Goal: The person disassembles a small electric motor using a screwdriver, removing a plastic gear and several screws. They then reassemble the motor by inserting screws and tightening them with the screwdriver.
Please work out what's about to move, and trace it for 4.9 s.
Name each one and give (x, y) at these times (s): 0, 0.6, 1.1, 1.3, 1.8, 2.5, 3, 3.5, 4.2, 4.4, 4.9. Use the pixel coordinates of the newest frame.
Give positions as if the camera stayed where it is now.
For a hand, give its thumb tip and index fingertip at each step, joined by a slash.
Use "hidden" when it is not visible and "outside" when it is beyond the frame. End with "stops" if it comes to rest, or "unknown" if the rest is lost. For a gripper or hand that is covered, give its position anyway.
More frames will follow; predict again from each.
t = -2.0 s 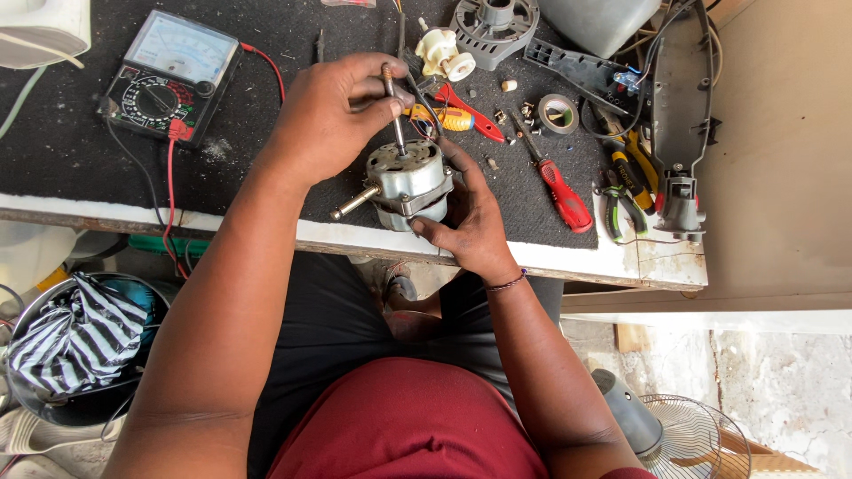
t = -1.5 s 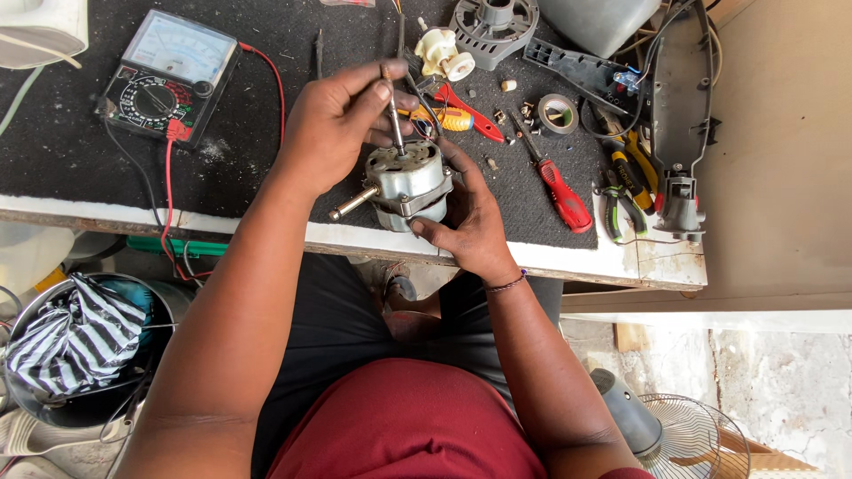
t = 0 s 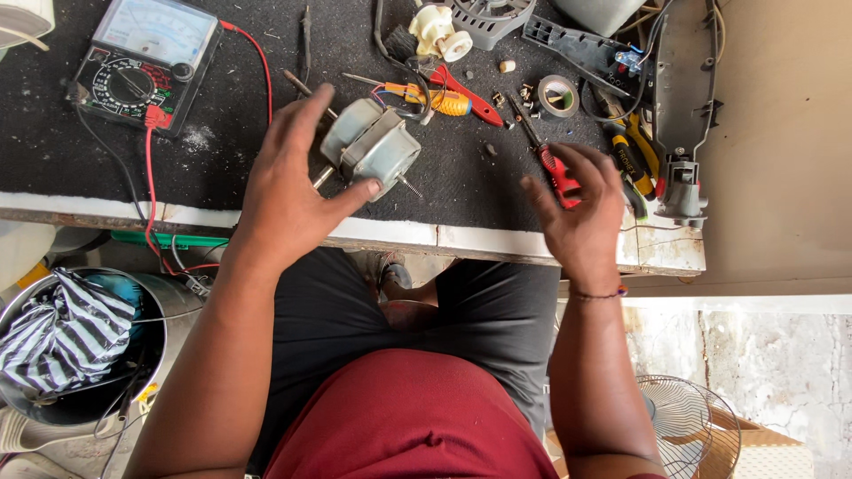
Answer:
silver electric motor: (370, 148) (384, 146) (381, 149) (380, 148) (379, 150) (385, 152) (387, 152) (389, 152) (396, 147) stops
red-handled screwdriver: (550, 161) (562, 163) (532, 178) (479, 208) (460, 208) (460, 210) (457, 211) (459, 211) (465, 200) (468, 202) (456, 161)
left hand: (371, 186)/(326, 88) (419, 170)/(392, 105) (414, 158)/(388, 114) (410, 161)/(385, 113) (410, 161)/(387, 113) (412, 174)/(390, 105) (412, 173)/(387, 109) (414, 169)/(390, 108) (418, 166)/(388, 120) (416, 165)/(386, 114) (414, 161)/(389, 107)
right hand: (525, 179)/(548, 149) (566, 187)/(576, 166) (528, 220)/(540, 197) (483, 243)/(487, 222) (468, 245)/(472, 203) (470, 234)/(451, 203) (459, 237)/(448, 195) (464, 224)/(462, 187) (465, 212)/(457, 173) (466, 232)/(474, 166) (487, 170)/(462, 157)

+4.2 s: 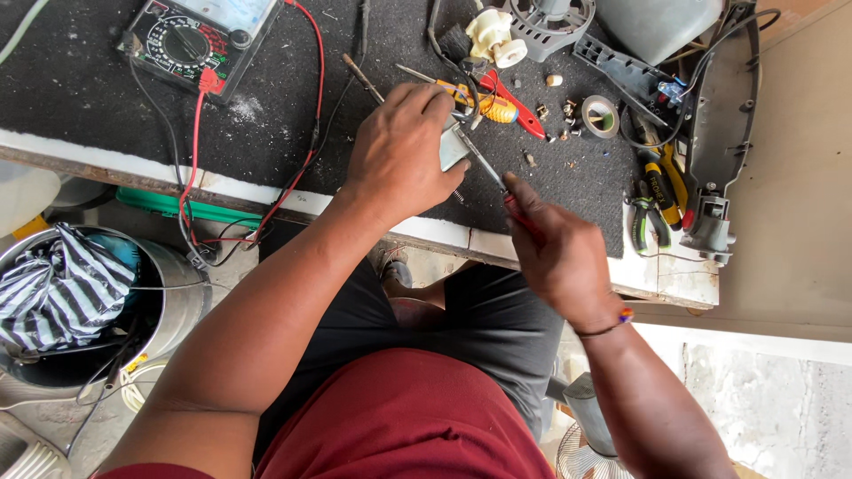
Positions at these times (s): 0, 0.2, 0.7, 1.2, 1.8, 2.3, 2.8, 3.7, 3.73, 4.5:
silver electric motor: (447, 144) (446, 144) (447, 141) (441, 138) (418, 151) stops
red-handled screwdriver: (514, 206) (515, 208) (513, 165) (528, 197) (525, 194) (523, 199) (520, 201) stops
left hand: (466, 166)/(447, 116) (466, 164)/(447, 110) (463, 160)/(449, 103) (475, 141)/(451, 99) (433, 102)/(442, 97) (433, 103)/(438, 98) (436, 100)/(436, 97) (430, 95)/(433, 96) (431, 94)/(434, 94) (434, 102)/(432, 95)
right hand: (510, 218)/(508, 178) (507, 238)/(524, 173) (541, 179)/(520, 163) (525, 221)/(540, 180) (570, 220)/(563, 189) (554, 231)/(546, 214) (537, 235)/(544, 217) (539, 226)/(533, 211) stops

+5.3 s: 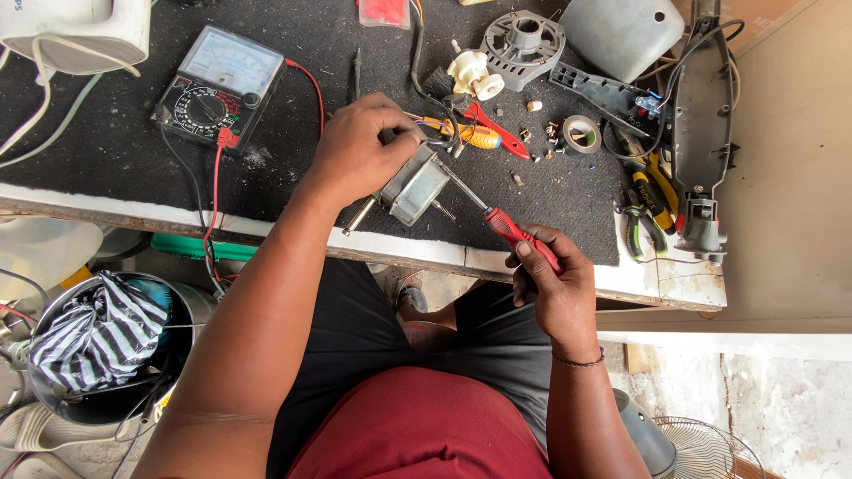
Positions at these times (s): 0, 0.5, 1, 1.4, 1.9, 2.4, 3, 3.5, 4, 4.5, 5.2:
red-handled screwdriver: (501, 221) (501, 222) (500, 223) (499, 222) (545, 199) (468, 144) (527, 173) (583, 190) (604, 197) (591, 205) (587, 209)
small metal screw: hidden hidden hidden hidden hidden hidden (482, 176) (526, 192) (543, 202) (530, 210) (533, 211)
left hand: (418, 139)/(418, 134) (416, 141)/(416, 134) (422, 127)/(413, 125) (427, 131)/(419, 133) (421, 130)/(412, 135) (419, 129)/(412, 135) (417, 129)/(409, 131) (523, 233)/(520, 228) (529, 220)/(527, 206) stops
right hand: (522, 246)/(521, 229) (521, 246)/(520, 229) (520, 247)/(520, 231) (520, 248)/(521, 230) (526, 238)/(521, 214) (441, 159)/(446, 156) (488, 183)/(491, 191) (534, 198)/(542, 189) (552, 204)/(559, 197) (541, 212)/(549, 203) (542, 211)/(544, 211)

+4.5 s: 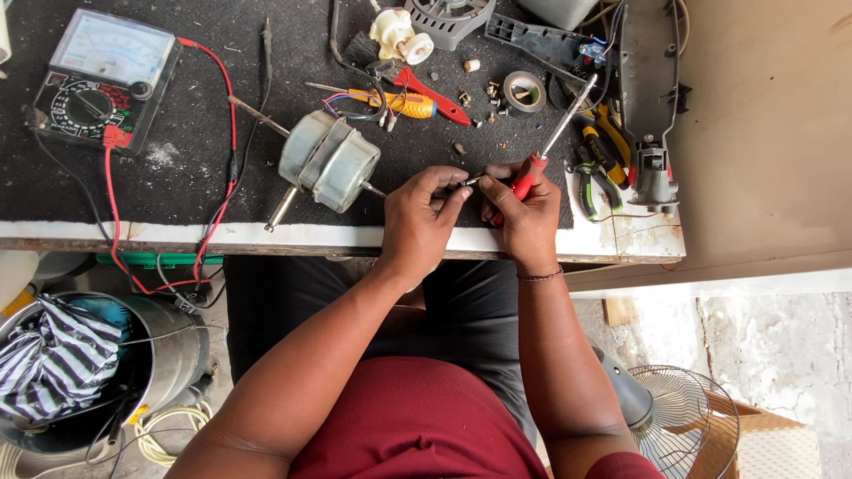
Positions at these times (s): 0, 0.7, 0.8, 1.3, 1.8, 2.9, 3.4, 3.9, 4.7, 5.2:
red-handled screwdriver: (532, 168) (527, 173) (527, 173) (516, 175) (512, 169) (516, 168) (516, 168) (516, 167) (538, 121) (527, 182)
small metal screw: (471, 181) (472, 181) (472, 183) (472, 188) (471, 187) (474, 187) (476, 187) (474, 188) (484, 159) (492, 138)
left hand: (467, 187)/(464, 175) (466, 187)/(465, 178) (465, 187)/(464, 178) (469, 191)/(464, 182) (465, 192)/(463, 179) (464, 191)/(464, 180) (465, 191)/(464, 181) (465, 191)/(464, 181) (476, 222)/(481, 215) (351, 207)/(266, 131)
right hand: (482, 181)/(489, 171) (481, 180)/(485, 180) (481, 181)/(484, 184) (478, 187)/(481, 190) (485, 184)/(484, 175) (488, 186)/(486, 183) (494, 180)/(487, 188) (495, 182)/(486, 184) (512, 135)/(511, 131) (518, 212)/(521, 173)

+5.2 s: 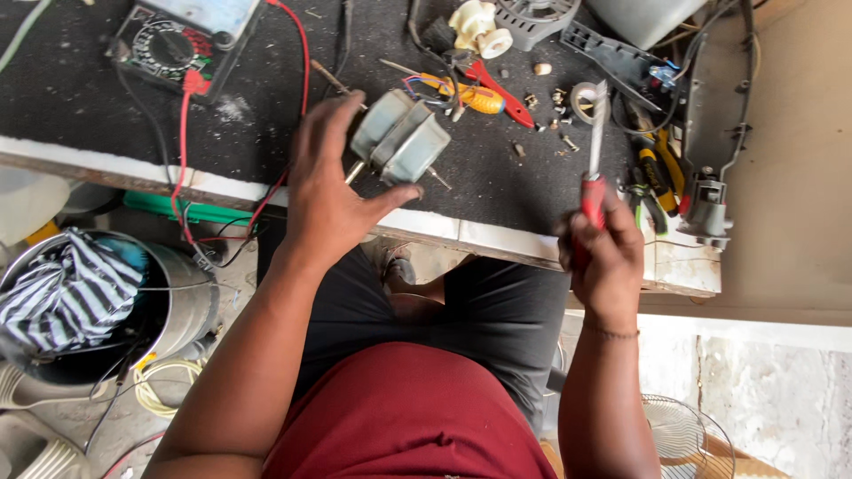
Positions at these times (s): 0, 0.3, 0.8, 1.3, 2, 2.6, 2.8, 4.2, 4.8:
silver electric motor: (401, 137) (402, 139) (402, 139) (401, 138) (409, 138) (416, 129) stops
red-handled screwdriver: (592, 193) (474, 247) (460, 241) (456, 242) (462, 231) (474, 220) (480, 218) (506, 195) (504, 200)
left hand: (419, 189)/(359, 98) (424, 193)/(363, 103) (422, 188)/(363, 101) (418, 194)/(367, 110) (418, 192)/(413, 89) (422, 183)/(422, 97) (423, 184)/(426, 83) (387, 133)/(391, 125) (387, 136)/(392, 126)
right hand: (579, 221)/(587, 182) (480, 278)/(481, 245) (466, 271)/(468, 226) (461, 272)/(460, 235) (476, 259)/(459, 219) (482, 250)/(474, 215) (474, 245)/(489, 191) (557, 201)/(539, 194) (560, 203)/(532, 213)

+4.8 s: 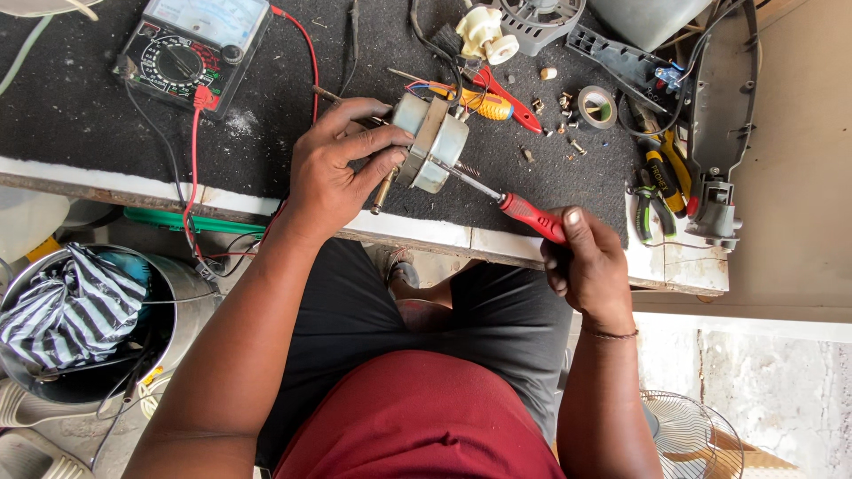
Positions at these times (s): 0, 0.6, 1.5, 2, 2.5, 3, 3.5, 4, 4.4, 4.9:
right hand: (574, 209)/(544, 220) (558, 214)/(553, 196) (552, 230)/(554, 206) (551, 234)/(556, 207) (547, 238)/(557, 214) (551, 234)/(559, 214) (543, 232)/(552, 210) (542, 231)/(539, 215) (539, 244)/(547, 209) (532, 244)/(540, 211)

